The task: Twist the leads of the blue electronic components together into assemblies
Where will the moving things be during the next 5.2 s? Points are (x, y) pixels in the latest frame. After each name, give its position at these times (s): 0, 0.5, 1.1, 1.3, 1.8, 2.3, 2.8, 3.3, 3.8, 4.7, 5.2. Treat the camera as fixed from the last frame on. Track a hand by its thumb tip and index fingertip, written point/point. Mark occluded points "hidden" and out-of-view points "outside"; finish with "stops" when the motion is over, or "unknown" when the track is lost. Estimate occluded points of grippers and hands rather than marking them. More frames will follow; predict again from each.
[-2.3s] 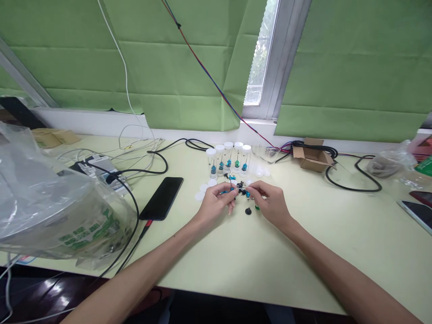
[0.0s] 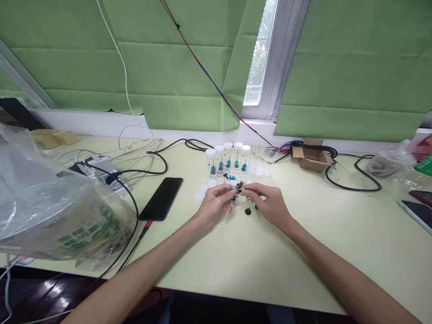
right hand: (246, 191)/(241, 192) (247, 189)/(245, 198) (245, 191)/(243, 191) (246, 190)/(244, 189) (247, 189)/(247, 199) (248, 188)/(250, 201) (247, 191)/(243, 185) stops

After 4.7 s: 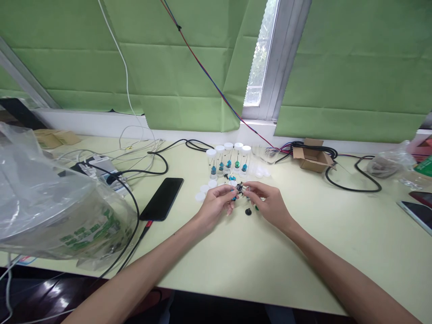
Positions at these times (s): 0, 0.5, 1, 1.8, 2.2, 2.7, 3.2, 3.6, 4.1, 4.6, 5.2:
right hand: (245, 192)/(242, 187) (248, 192)/(242, 188) (247, 192)/(243, 193) (247, 190)/(244, 194) (249, 190)/(246, 191) (248, 190)/(245, 193) (248, 192)/(241, 188) (247, 192)/(240, 189) (246, 193)/(240, 192) (246, 191)/(243, 195) (247, 190)/(247, 202)

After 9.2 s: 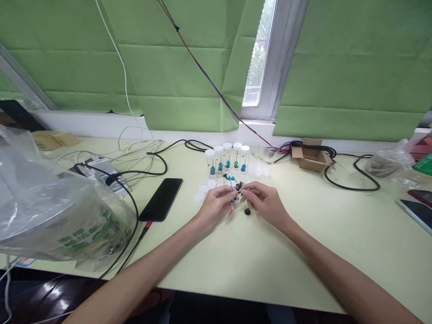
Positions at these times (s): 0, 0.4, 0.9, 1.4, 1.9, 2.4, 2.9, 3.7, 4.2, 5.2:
left hand: (239, 193)/(240, 196) (240, 192)/(240, 197) (241, 193)/(241, 197) (240, 192)/(242, 194) (236, 187)/(240, 193) stops

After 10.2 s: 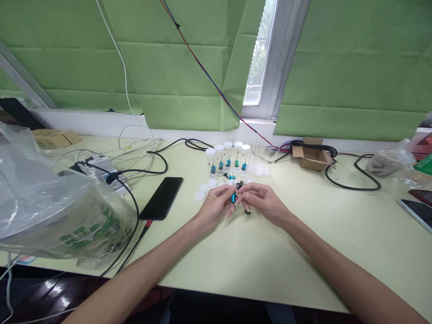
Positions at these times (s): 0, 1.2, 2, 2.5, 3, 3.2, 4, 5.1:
left hand: (238, 186)/(239, 196) (243, 190)/(239, 208) (244, 193)/(234, 213) (244, 192)/(236, 209) (240, 189)/(239, 201) (240, 190)/(239, 202) (242, 192)/(237, 206) (239, 189)/(237, 201)
right hand: (245, 194)/(238, 193) (237, 212)/(241, 212) (240, 203)/(247, 211) (240, 203)/(244, 209) (238, 207)/(234, 209) (236, 211)/(231, 208) (240, 205)/(234, 207) (239, 206)/(233, 206)

